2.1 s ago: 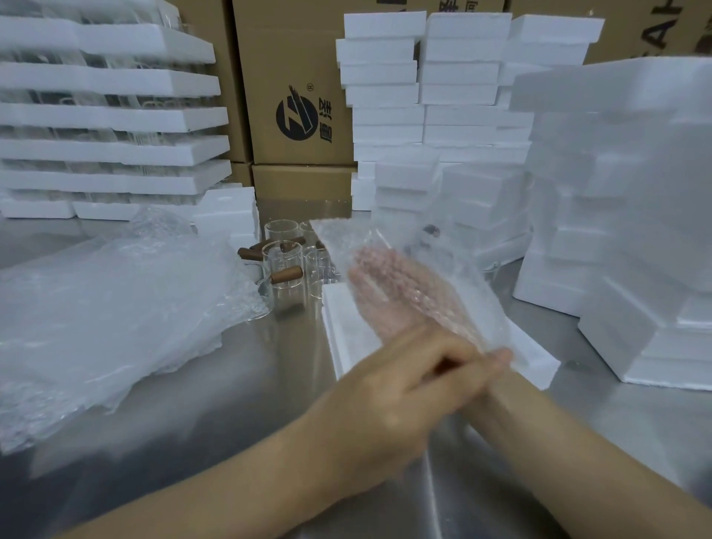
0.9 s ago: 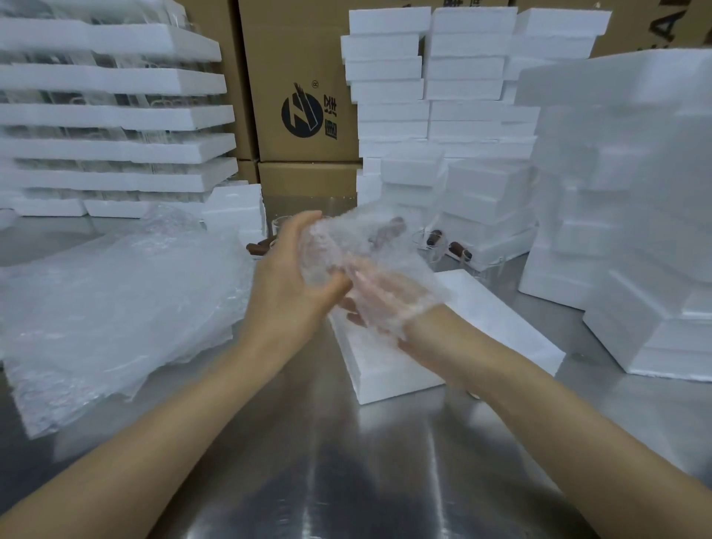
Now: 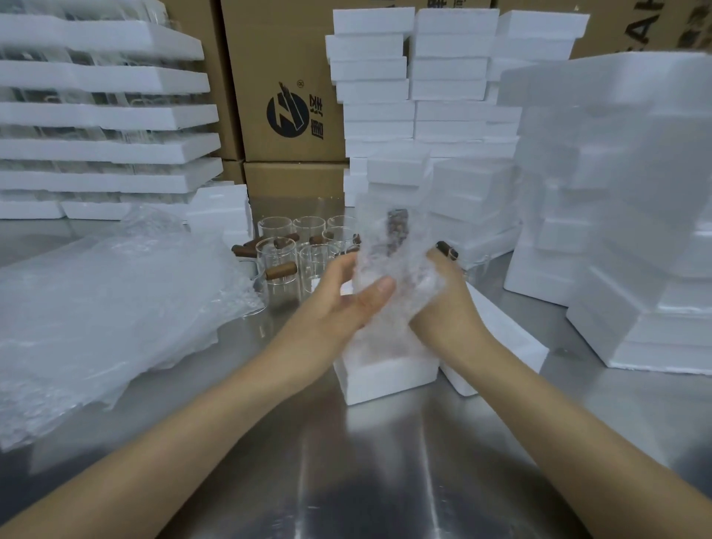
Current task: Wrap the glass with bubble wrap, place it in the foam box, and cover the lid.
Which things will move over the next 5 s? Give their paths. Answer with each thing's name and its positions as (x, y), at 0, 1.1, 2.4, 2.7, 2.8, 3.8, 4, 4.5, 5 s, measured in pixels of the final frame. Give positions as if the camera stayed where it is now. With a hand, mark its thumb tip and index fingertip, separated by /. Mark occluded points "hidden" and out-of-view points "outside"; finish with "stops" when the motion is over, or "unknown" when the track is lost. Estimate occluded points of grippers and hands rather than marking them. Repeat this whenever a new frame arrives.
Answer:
glass cup with wooden handle: (392, 272) (334, 275) (371, 276) (367, 261) (367, 268) (369, 269) (370, 280) (364, 288) (360, 297)
bubble wrap bag: (393, 283) (330, 268) (368, 281) (368, 261) (367, 267) (372, 264) (372, 277) (366, 284) (363, 294)
left hand: (393, 280)/(383, 254) (324, 246)/(338, 271) (346, 255)/(365, 246) (334, 242)/(340, 227) (333, 244)/(343, 238) (353, 288)/(342, 289) (360, 301)/(356, 294) (360, 262)/(351, 219) (390, 299)/(337, 192)
right hand: (386, 273)/(380, 278) (323, 312)/(321, 239) (387, 246)/(365, 261) (394, 241)/(371, 242) (390, 246)/(364, 246) (406, 303)/(363, 260) (353, 321)/(340, 292) (332, 316)/(333, 253) (355, 320)/(346, 240)

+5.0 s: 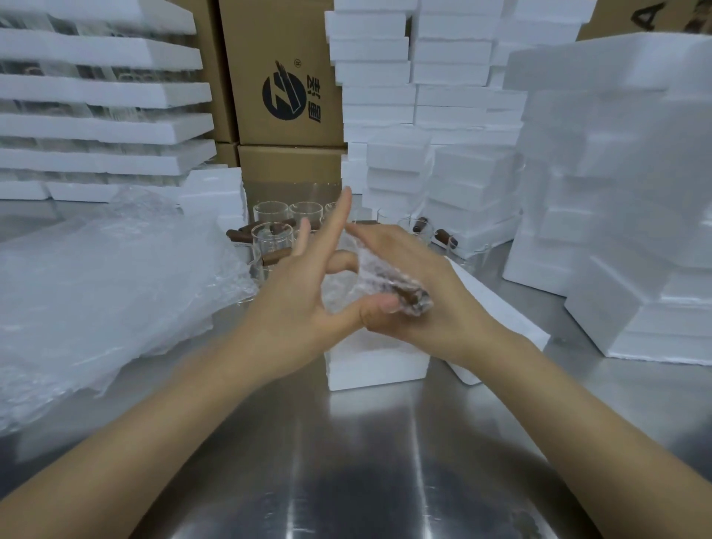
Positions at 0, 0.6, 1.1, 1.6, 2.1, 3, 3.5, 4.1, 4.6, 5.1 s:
glass cup with wooden handle: (362, 283) (354, 238) (362, 235) (326, 228) (340, 292) (369, 306) (360, 300) stops
bubble wrap bag: (365, 280) (355, 226) (363, 226) (326, 228) (341, 286) (371, 301) (363, 293) stops
white foam box base: (376, 353) (376, 353) (376, 353) (371, 329) (326, 349) (333, 349) (337, 334) (349, 330) (350, 324) (372, 328)
white foam box lid: (498, 317) (498, 317) (498, 317) (498, 317) (498, 317) (498, 317) (498, 317) (482, 324) (463, 217) (441, 245)
left hand: (394, 285)/(340, 173) (352, 247)/(285, 156) (341, 235)/(303, 178) (327, 235)/(289, 154) (333, 287)/(351, 205) (379, 314)/(380, 231) (332, 364)/(335, 243) (388, 328)/(384, 256) (348, 350)/(344, 236) (367, 305)/(343, 202)
right hand: (355, 307)/(348, 224) (386, 254)/(366, 193) (370, 253)/(372, 208) (424, 295)/(371, 282) (373, 324)/(368, 293) (390, 325)/(379, 284) (396, 324)/(368, 258) (477, 287)/(467, 260) (487, 222)/(501, 179) (486, 208)/(487, 194)

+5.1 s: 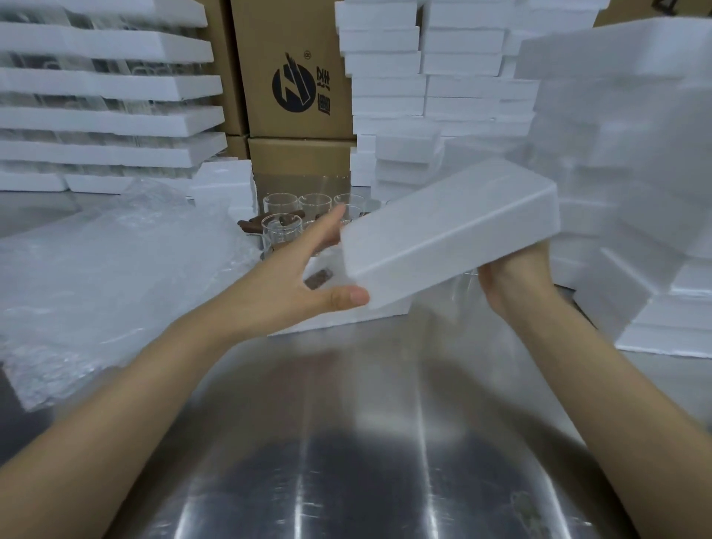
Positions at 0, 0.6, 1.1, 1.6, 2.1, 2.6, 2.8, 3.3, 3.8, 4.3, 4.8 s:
glass cup with wooden handle: (330, 275) (360, 269) (359, 267) hidden hidden hidden hidden hidden hidden hidden hidden
bubble wrap bag: (330, 267) (362, 263) (365, 264) hidden hidden hidden hidden hidden hidden hidden hidden
white foam box base: (345, 315) (345, 315) (345, 315) (345, 315) (345, 315) (345, 315) (384, 322) (383, 320) (380, 318) (216, 112) (214, 145)
white foam box lid: (447, 231) (308, 92) (362, 214) (383, 251) (378, 256) (383, 268) (383, 268) (386, 268) (386, 270) (210, 70) (198, 118)
left hand: (374, 292)/(352, 192) (276, 173)/(257, 153) (328, 243)/(293, 185) (352, 292)/(324, 216) (338, 294)/(319, 221) (340, 309)/(326, 228) (333, 321)/(326, 228) (337, 316)/(325, 236) (341, 324)/(324, 239) (224, 108)/(138, 53) (221, 150)/(148, 106)
right hand: (495, 198)/(496, 184) (380, 275)/(364, 263) (461, 188)/(462, 167) (446, 227)/(440, 218) (442, 246)/(434, 225) (440, 265)/(427, 230) (448, 269)/(427, 231) (452, 269)/(427, 229) (452, 270)/(431, 228) (470, 216)/(451, 189) (458, 228)/(436, 215)

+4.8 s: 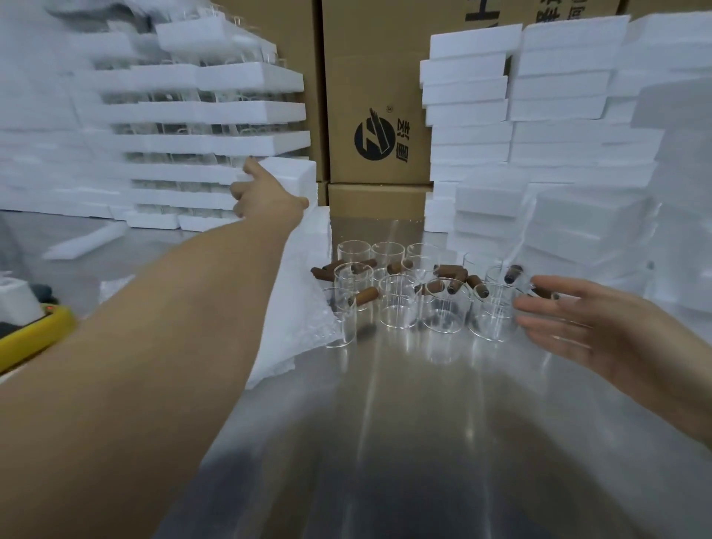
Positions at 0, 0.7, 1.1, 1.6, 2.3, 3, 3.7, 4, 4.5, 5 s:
white foam box base: (298, 198) (314, 207) (296, 209) stops
white foam box lid: (489, 198) (489, 198) (489, 198) (489, 198) (489, 198) (489, 198) (489, 198) (502, 193) (477, 171) (515, 291)
white foam box base: (486, 224) (486, 224) (486, 224) (486, 224) (486, 224) (486, 224) (486, 224) (509, 217) (485, 195) (564, 325)
left hand: (304, 202)/(247, 166) (339, 225)/(268, 178) (326, 245)/(252, 204) (324, 232)/(256, 193) (320, 220)/(257, 181) (443, 181)/(410, 153) (509, 225)/(456, 171) (528, 214)/(502, 174) (511, 192)/(465, 169) (535, 391)/(466, 298)
right hand: (559, 304)/(529, 283) (548, 313)/(531, 299) (533, 320)/(521, 306) (533, 326)/(514, 315) (528, 340)/(511, 320) (531, 346)/(510, 330) (528, 342)/(505, 330) (528, 345)/(504, 332) (522, 345)/(504, 334) (617, 271)/(580, 259)

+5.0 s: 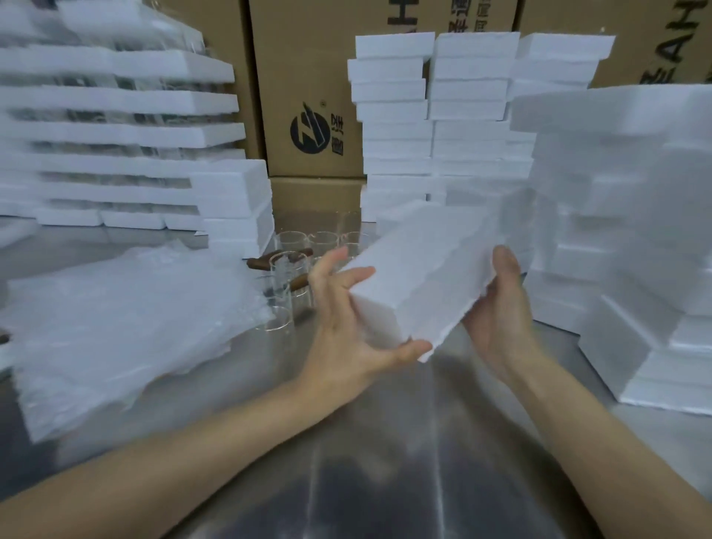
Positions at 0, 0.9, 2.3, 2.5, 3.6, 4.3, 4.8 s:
white foam box lid: (414, 264) (364, 304) (354, 316) stops
white foam box base: (454, 291) (436, 380) (377, 375) (372, 371) stops
glass cup with wooden handle: (270, 302) hidden (287, 303) (293, 297) (393, 284) (431, 262) (439, 254)
bubble wrap bag: hidden hidden hidden hidden (177, 295) (359, 265) (334, 288)
left hand: (427, 343)/(374, 272) (321, 293)/(310, 280) (268, 297)/(278, 307) (274, 288)/(287, 299) (191, 298)/(202, 300) (328, 309)/(356, 292) (263, 274)/(260, 263)
right hand: (492, 246)/(473, 238) (475, 357)/(456, 299) (406, 349)/(408, 323) (398, 343)/(405, 315) (421, 280)/(418, 277) (460, 258)/(453, 262) (467, 254)/(462, 259)

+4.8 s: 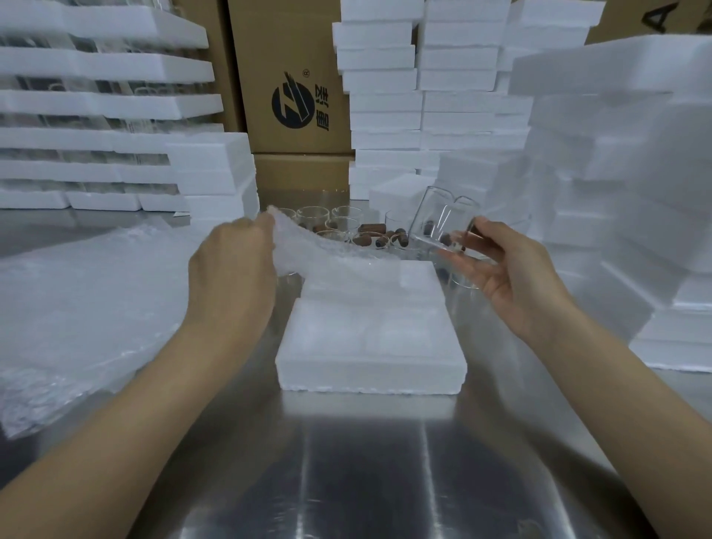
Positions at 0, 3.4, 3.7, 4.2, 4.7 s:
glass cup with wooden handle: (443, 222) (337, 215) (341, 228) (381, 239) (385, 255)
bubble wrap bag: (334, 261) (374, 228) (383, 212) (407, 216) (396, 235)
left hand: (258, 248)/(254, 236) (315, 197)/(328, 191) (333, 218)/(329, 211) (394, 265)/(361, 214) (387, 277)/(371, 224)
right hand: (472, 222)/(466, 227) (414, 222)/(408, 200) (392, 253)/(388, 246) (416, 226)/(381, 248) (397, 251)/(410, 227)

